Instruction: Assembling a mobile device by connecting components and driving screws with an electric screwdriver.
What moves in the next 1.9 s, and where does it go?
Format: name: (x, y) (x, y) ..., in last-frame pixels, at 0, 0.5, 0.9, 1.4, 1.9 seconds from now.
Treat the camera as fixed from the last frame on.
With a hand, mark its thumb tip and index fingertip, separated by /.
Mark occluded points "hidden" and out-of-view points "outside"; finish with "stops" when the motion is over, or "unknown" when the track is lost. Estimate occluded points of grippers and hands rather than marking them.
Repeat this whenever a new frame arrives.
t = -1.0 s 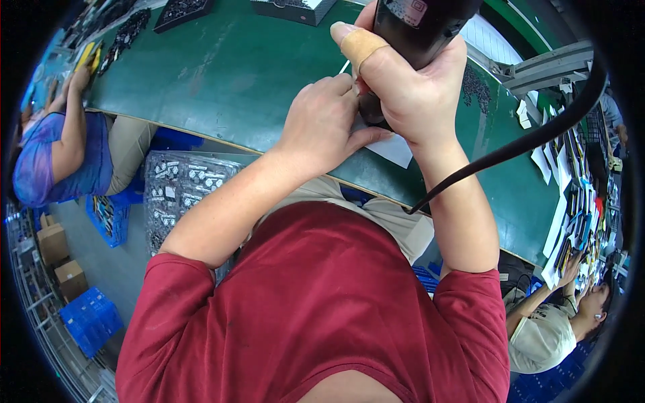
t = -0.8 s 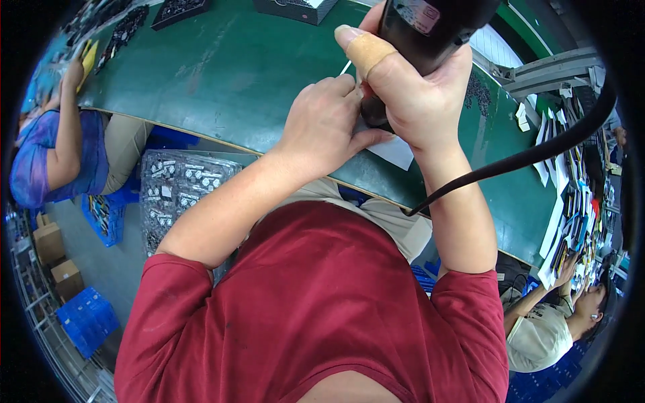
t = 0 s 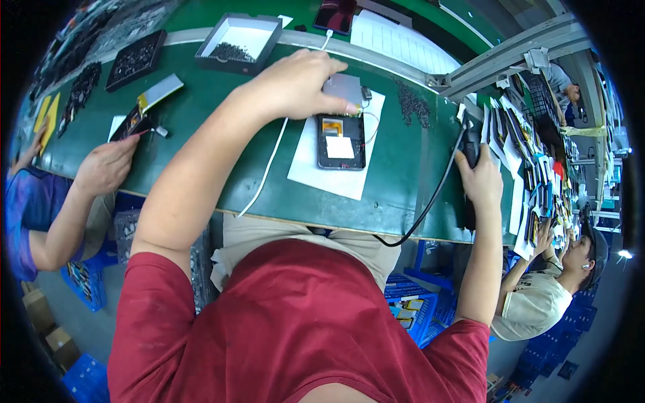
black mobile device housing: (341, 142) (339, 145) (335, 143) (336, 138) (355, 141)
silver and yellow battery with copper coil: (343, 93) (336, 92) (341, 93) (335, 144) (360, 147)
left hand: (343, 105)/(339, 60) (339, 120)/(324, 68) (351, 82)/(337, 71) (334, 89)/(331, 77) (312, 99)/(306, 92)
right hand: (455, 149)/(480, 147) (363, 146)/(379, 125) (356, 141)/(371, 120) (353, 143)/(374, 119) (355, 173)/(373, 133)

